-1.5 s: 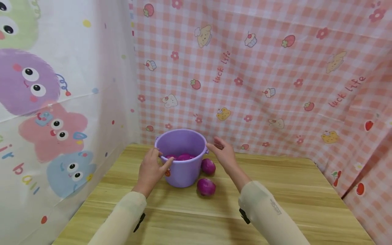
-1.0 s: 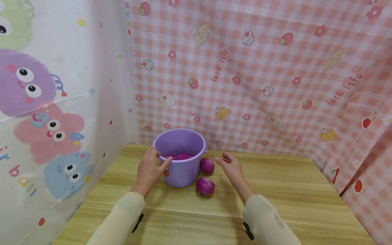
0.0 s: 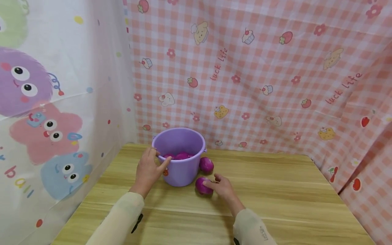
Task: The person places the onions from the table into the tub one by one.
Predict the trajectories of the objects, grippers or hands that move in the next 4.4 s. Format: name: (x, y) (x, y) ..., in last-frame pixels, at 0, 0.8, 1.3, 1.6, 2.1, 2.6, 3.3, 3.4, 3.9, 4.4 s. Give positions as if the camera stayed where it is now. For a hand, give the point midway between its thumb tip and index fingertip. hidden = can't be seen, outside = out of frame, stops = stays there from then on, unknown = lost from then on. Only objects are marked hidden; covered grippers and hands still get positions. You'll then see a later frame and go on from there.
purple onion: (204, 186) (204, 186) (207, 184) (209, 180) (212, 172) (211, 165) (212, 157) (212, 156) (210, 151) (208, 149)
right hand: (208, 175) (205, 178) (207, 176) (210, 173) (212, 165) (211, 160) (212, 151) (212, 150) (211, 146) (210, 144)

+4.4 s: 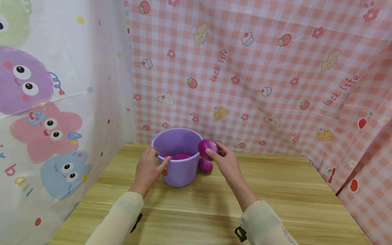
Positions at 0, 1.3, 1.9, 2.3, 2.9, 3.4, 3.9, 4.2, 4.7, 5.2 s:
purple onion: (208, 149) (202, 148) (198, 146) (199, 146) (196, 143) (189, 145) (175, 149) stops
right hand: (210, 144) (203, 142) (200, 141) (199, 141) (197, 137) (193, 134) (203, 133) (211, 135) (218, 146) (215, 152)

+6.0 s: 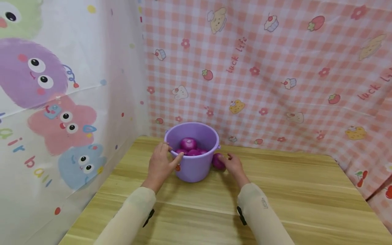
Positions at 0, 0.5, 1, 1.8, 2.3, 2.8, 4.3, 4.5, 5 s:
purple onion: (219, 161) (219, 162) (222, 161) (230, 141) (227, 155) (232, 160) (240, 155) (239, 141) (219, 123)
right hand: (222, 153) (218, 156) (220, 156) (228, 137) (230, 141) (230, 144) (234, 148) (235, 134) (216, 116)

